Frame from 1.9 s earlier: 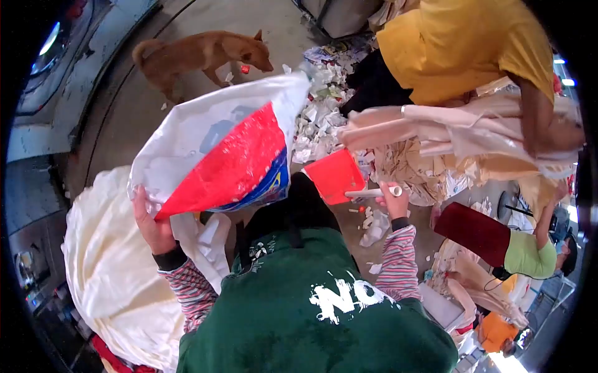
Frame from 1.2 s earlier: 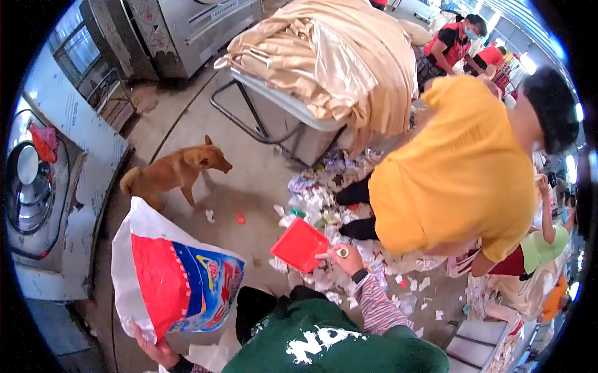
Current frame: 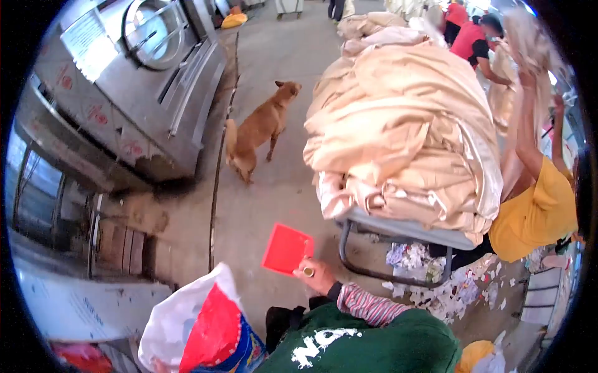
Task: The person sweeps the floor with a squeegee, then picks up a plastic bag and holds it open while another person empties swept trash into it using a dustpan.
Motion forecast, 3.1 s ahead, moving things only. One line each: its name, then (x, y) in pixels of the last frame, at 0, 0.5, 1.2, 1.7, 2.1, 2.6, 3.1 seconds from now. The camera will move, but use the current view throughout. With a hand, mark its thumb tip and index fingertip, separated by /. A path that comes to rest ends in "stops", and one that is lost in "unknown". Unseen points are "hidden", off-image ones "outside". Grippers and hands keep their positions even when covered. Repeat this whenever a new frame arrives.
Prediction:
white, red and blue plastic bag: (204, 326) (202, 174) (228, 64) (261, 36) (305, 20) (339, 22) (385, 17)
red dustpan with long white handle: (288, 250) (291, 143) (295, 71) (317, 41) (353, 41) (383, 43) (408, 48)

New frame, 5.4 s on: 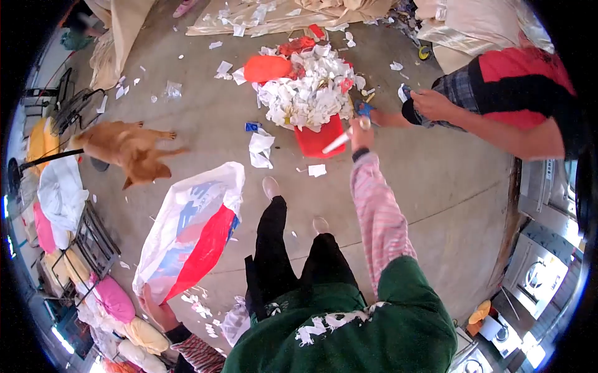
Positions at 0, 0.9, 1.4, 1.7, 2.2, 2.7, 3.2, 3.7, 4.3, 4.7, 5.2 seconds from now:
white, red and blue plastic bag: (192, 231) (170, 173) (172, 188) (186, 190) (196, 182) (212, 142) (225, 153) (222, 175) (205, 101) (228, 75) (235, 53)
red dustpan with long white handle: (320, 136) (317, 152) (314, 133) (318, 122) (318, 93) (317, 95) (291, 94) (284, 127) (285, 109) (295, 48) (336, 18)
left hand: (148, 288)/(146, 282) (136, 229)/(135, 225) (146, 244)/(145, 242) (156, 242)/(155, 240) (161, 226)/(157, 223) (189, 149)/(187, 147) (214, 115)/(214, 116) (205, 118)/(198, 120) (217, 77)/(230, 77) (200, 55)/(215, 50) (196, 55)/(208, 54)
right hand: (353, 122)/(355, 123) (343, 173)/(342, 179) (319, 109)/(322, 111) (321, 117)/(321, 120) (314, 141)/(314, 134) (363, 163)/(362, 151) (378, 244)/(379, 203) (380, 305)/(386, 265) (370, 281)/(378, 241) (343, 265)/(352, 232) (315, 255)/(336, 224)

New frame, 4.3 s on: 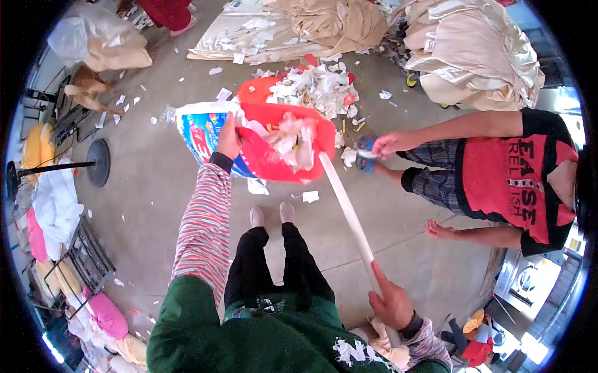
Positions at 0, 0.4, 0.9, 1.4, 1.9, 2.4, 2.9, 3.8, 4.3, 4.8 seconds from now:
white, red and blue plastic bag: (220, 138) (244, 115) (249, 92) (215, 122) (174, 158) (152, 168) (176, 183) (210, 256) (201, 274) (231, 266)
red dustpan with long white handle: (286, 142) (290, 79) (322, 46) (349, 49) (373, 78) (351, 70) (342, 96) stops
left hand: (232, 115)/(243, 115) (217, 93)/(231, 89) (211, 90)/(222, 90) (164, 147)/(174, 142) (109, 183)/(120, 176) (105, 209)/(113, 201) (168, 227)/(167, 216) (178, 274)/(189, 267) (178, 301)/(175, 292) (172, 281)/(173, 273)
right hand: (376, 295)/(382, 264) (354, 284)/(362, 259) (336, 278)/(353, 255) (361, 243)/(381, 213) (399, 210)/(411, 187) (430, 157)/(422, 144) (312, 184)/(314, 169) (267, 254)/(261, 241) (254, 286)/(255, 280) (274, 278)/(276, 274)

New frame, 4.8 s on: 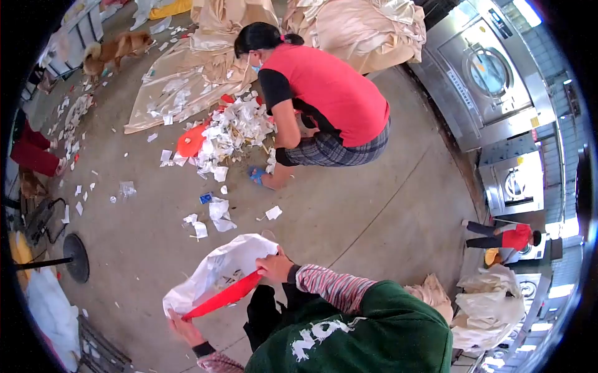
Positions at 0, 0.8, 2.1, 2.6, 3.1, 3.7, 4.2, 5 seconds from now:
white, red and blue plastic bag: (220, 276) (228, 221) (234, 179) (236, 184) (241, 192) (245, 211) (240, 222) (249, 282)
left hand: (172, 312)/(173, 307) (186, 226)/(180, 223) (199, 157)/(196, 150) (205, 166)/(202, 158) (198, 180)/(195, 168) (189, 205)/(194, 204) (187, 228)/(192, 224) (191, 292)/(199, 294)
right hand: (262, 273)/(262, 268) (275, 220)/(274, 218) (285, 175)/(286, 165) (296, 175)/(297, 168) (297, 181)/(298, 177) (303, 201)/(303, 198) (299, 219)/(300, 216) (302, 280)/(303, 277)

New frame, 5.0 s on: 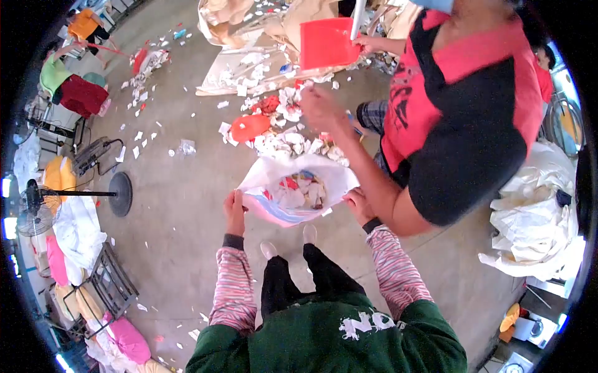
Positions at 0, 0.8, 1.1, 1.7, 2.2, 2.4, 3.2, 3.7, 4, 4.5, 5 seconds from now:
white, red and blue plastic bag: (297, 189) (285, 235) (289, 225) (287, 232) (279, 240) (281, 236) (278, 222) (288, 225) (289, 218) stops
left hand: (240, 191)/(247, 196) (252, 252)/(251, 247) (252, 239)/(254, 240) (238, 248)/(239, 247) (227, 250)/(234, 247) (222, 248)/(228, 246) (212, 244)/(217, 250) (246, 248)/(241, 234) (251, 241)/(242, 229) (254, 255)/(250, 238) (228, 221)/(228, 224)
right hand: (346, 199)/(347, 197) (346, 219)/(355, 221) (330, 217)/(338, 212) (335, 224)/(335, 231) (330, 232)/(332, 240) (337, 232)/(340, 241) (345, 215)/(345, 225) (336, 220)/(337, 229) (343, 210)/(342, 218) (343, 209)/(342, 216) (347, 207)/(346, 214)

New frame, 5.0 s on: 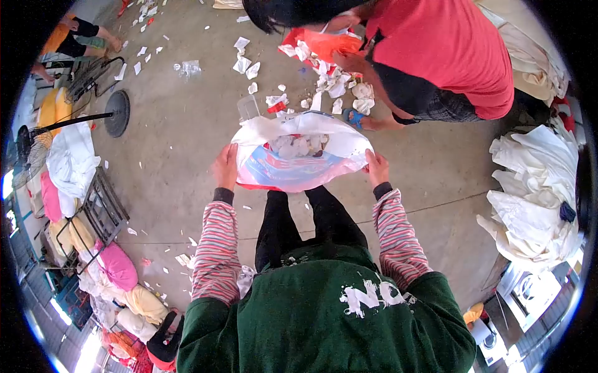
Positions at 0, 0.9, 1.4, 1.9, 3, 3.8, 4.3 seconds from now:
white, red and blue plastic bag: (301, 151) (302, 126) (291, 133) (297, 120) (309, 141) (320, 152) (292, 157)
left hand: (236, 145)/(235, 147) (237, 94)/(245, 97) (246, 94)/(253, 96) (253, 89)/(257, 94) (269, 161)/(259, 162) (272, 182)/(266, 184) (225, 187)/(227, 189)
right hand: (369, 151)/(366, 158) (385, 138)/(383, 143) (388, 132)/(386, 137) (383, 128)/(381, 135) (353, 148)/(356, 163) (360, 156)/(362, 169) (327, 179)/(331, 192)

